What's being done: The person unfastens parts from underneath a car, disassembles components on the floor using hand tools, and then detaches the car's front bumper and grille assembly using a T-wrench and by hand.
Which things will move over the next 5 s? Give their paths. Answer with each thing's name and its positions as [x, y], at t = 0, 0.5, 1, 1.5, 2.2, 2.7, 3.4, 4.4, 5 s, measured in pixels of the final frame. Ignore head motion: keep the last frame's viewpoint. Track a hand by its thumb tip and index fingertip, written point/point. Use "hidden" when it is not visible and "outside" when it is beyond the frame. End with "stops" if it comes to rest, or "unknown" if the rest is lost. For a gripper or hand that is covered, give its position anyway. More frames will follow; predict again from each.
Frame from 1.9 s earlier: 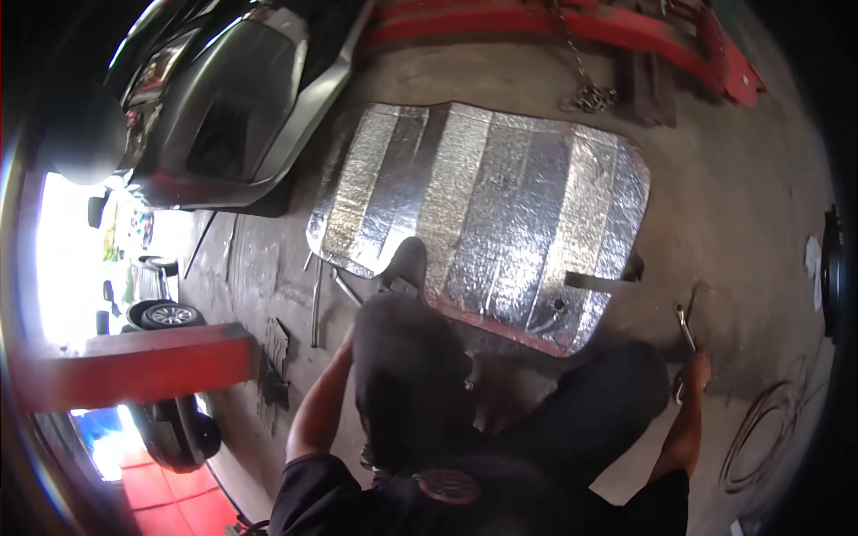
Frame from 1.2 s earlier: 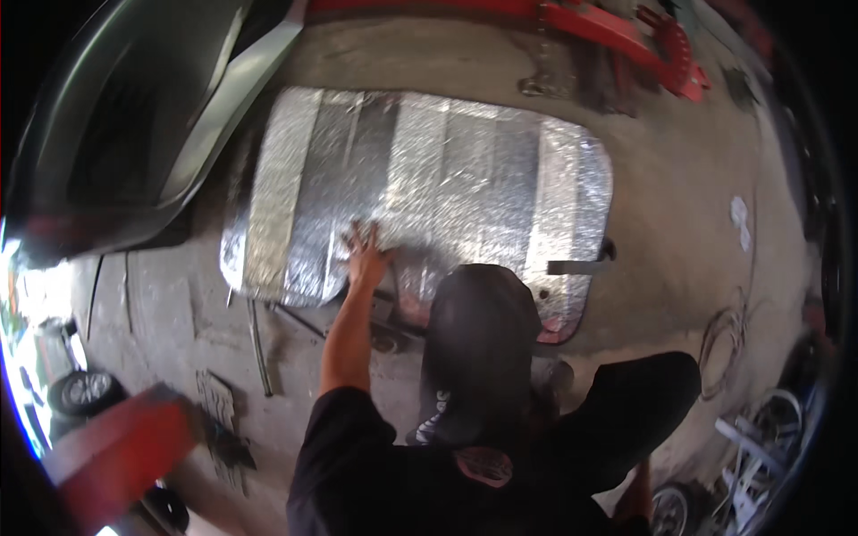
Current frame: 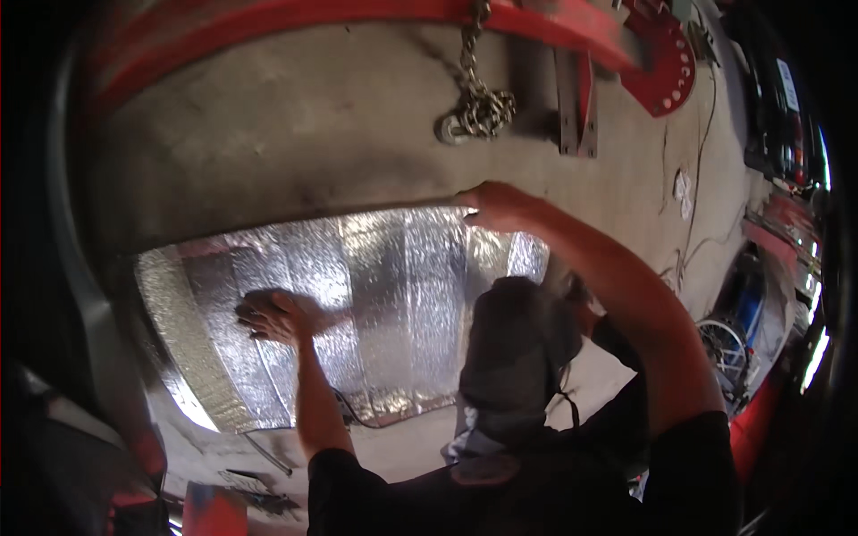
right hand: [469, 224]/[461, 205] [447, 107]/[416, 64] [576, 129]/[572, 109] [654, 160]/[652, 136] [300, 140]/[322, 49] outside [236, 400]/[227, 384] [156, 395]/[143, 378] [155, 395]/[136, 387]

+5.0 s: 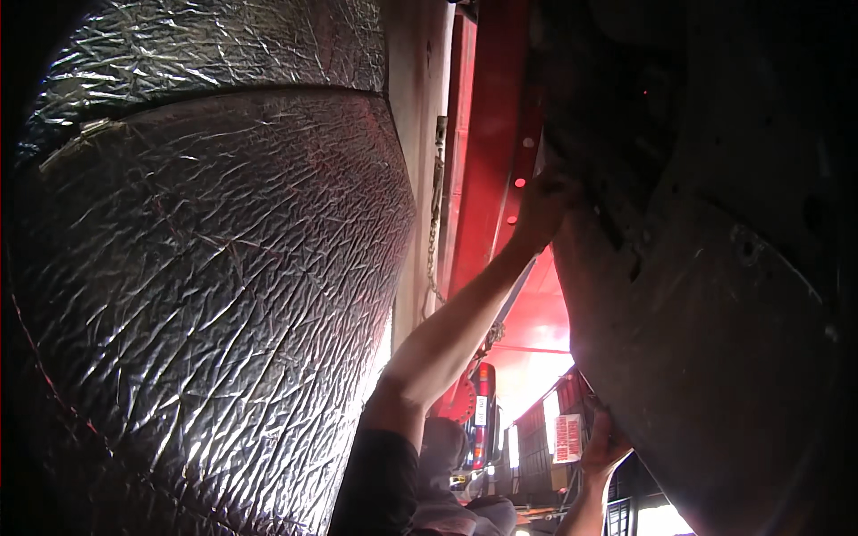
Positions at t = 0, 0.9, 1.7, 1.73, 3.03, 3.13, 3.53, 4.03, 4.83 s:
left hand: [576, 193]/[575, 178] [581, 189]/[584, 171] [616, 259]/[618, 239] [615, 258]/[617, 238] [634, 208]/[634, 188] [628, 222]/[627, 200] [616, 229]/[620, 215] [638, 211]/[644, 197] [649, 202]/[648, 190]
right hand: [601, 408]/[608, 393] [591, 408]/[617, 385] [604, 418]/[635, 393] [604, 416]/[635, 392] [602, 407]/[613, 392] [602, 407]/[614, 393] [604, 409]/[615, 395] [576, 376]/[565, 358] [596, 376]/[573, 341]

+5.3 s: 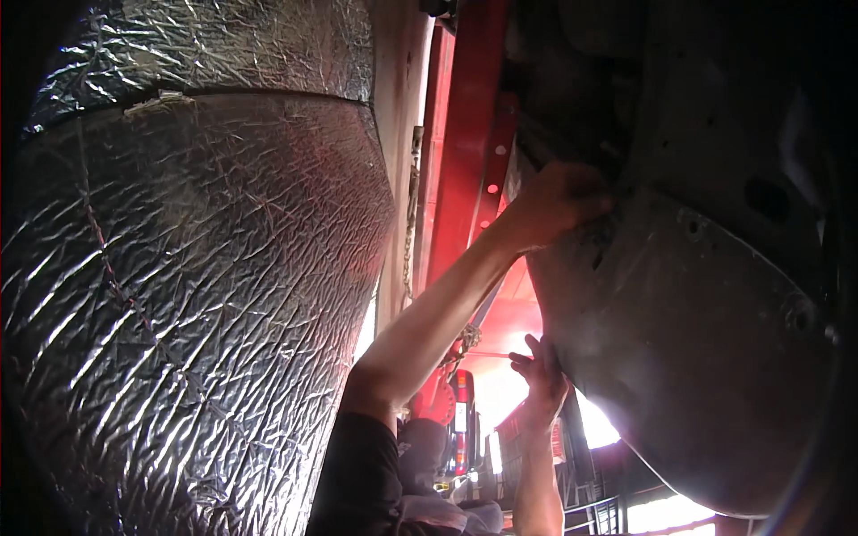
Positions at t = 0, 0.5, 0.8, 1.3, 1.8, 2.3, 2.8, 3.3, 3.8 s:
left hand: [605, 205]/[609, 195] [602, 212]/[598, 205] [587, 209]/[585, 200] [671, 247]/[679, 188] [723, 310]/[743, 206] [746, 300]/[716, 169] [766, 329]/[740, 179] [740, 355]/[744, 216] [758, 346]/[744, 195]
right hand: [541, 361]/[546, 335] [536, 365]/[565, 329] [541, 362]/[556, 329] [546, 361]/[551, 325] [528, 350]/[545, 325] [621, 448]/[631, 433] unknown

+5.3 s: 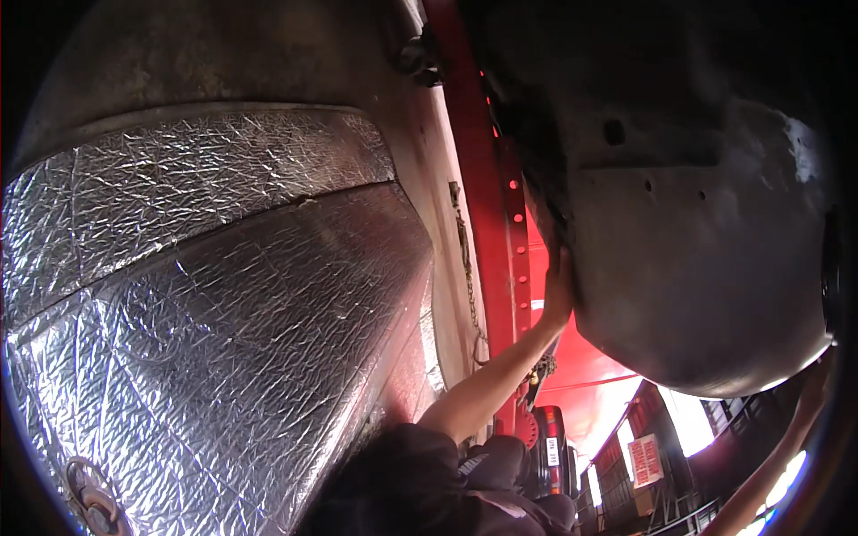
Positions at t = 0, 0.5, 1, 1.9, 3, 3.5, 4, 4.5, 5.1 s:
left hand: [558, 241]/[553, 222] [546, 228]/[543, 214] [533, 216]/[530, 201] [517, 260]/[522, 261] [499, 279]/[501, 281] [497, 282]/[497, 286] [497, 288]/[496, 289] [499, 293]/[495, 291] [496, 296]/[492, 291]

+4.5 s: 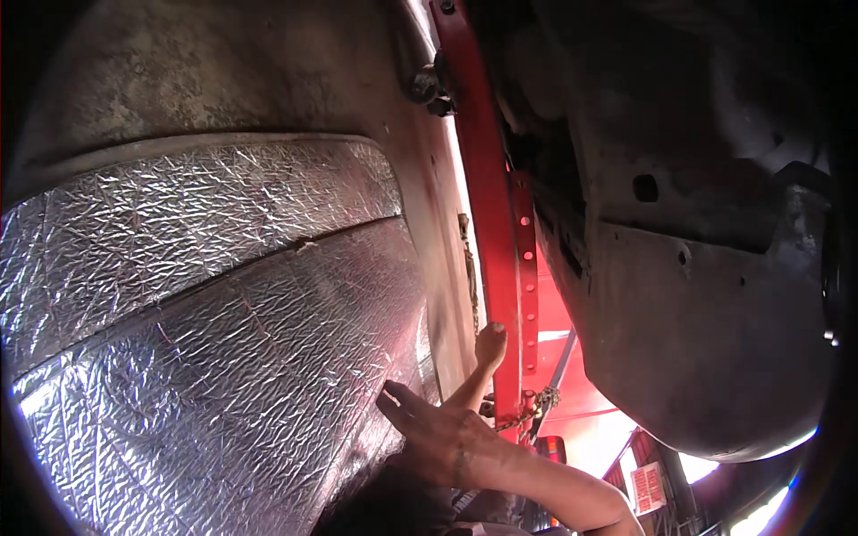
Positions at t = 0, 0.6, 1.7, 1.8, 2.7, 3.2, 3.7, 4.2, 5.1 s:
left hand: [503, 330]/[499, 327] [500, 333]/[496, 327] [498, 348]/[495, 343] [498, 348]/[494, 345] [507, 358]/[507, 358] [516, 391]/[514, 391] [507, 445]/[502, 441] [492, 474]/[490, 477] [458, 505]/[447, 508]
right hand: [403, 459]/[383, 395] [398, 459]/[379, 396] [442, 466]/[416, 426] [451, 471]/[429, 430] [554, 499]/[556, 475] [606, 495]/[607, 494] [613, 471]/[614, 464] [587, 475]/[585, 471] outside

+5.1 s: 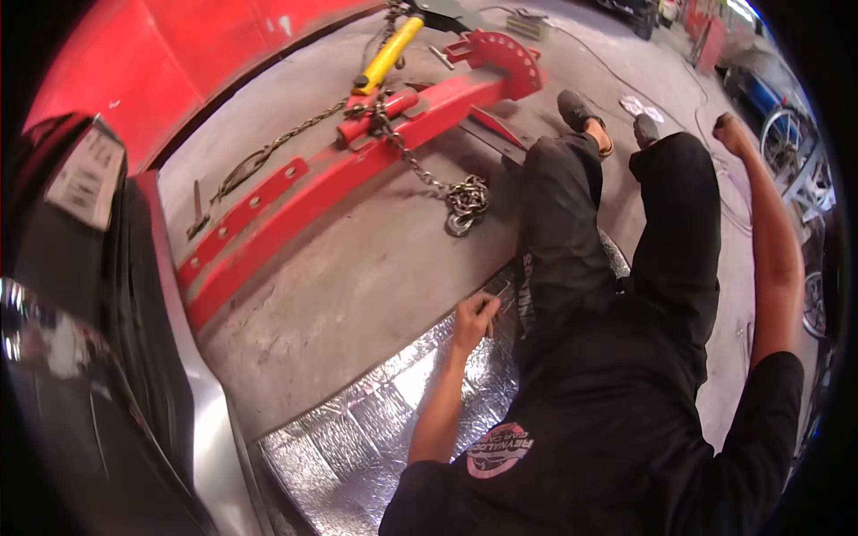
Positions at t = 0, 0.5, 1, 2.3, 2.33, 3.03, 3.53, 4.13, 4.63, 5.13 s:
silver foil windshield sunshade: [409, 422] [409, 422] [409, 422] [409, 422] [409, 422] [409, 422] [409, 422] [504, 428] outside hidden
left hand: [497, 298]/[500, 306] [468, 368]/[482, 384] [483, 371]/[487, 386] [466, 384]/[471, 399] [469, 382]/[474, 399] [601, 277]/[574, 293] [583, 272]/[559, 285] [622, 274]/[614, 279] unknown

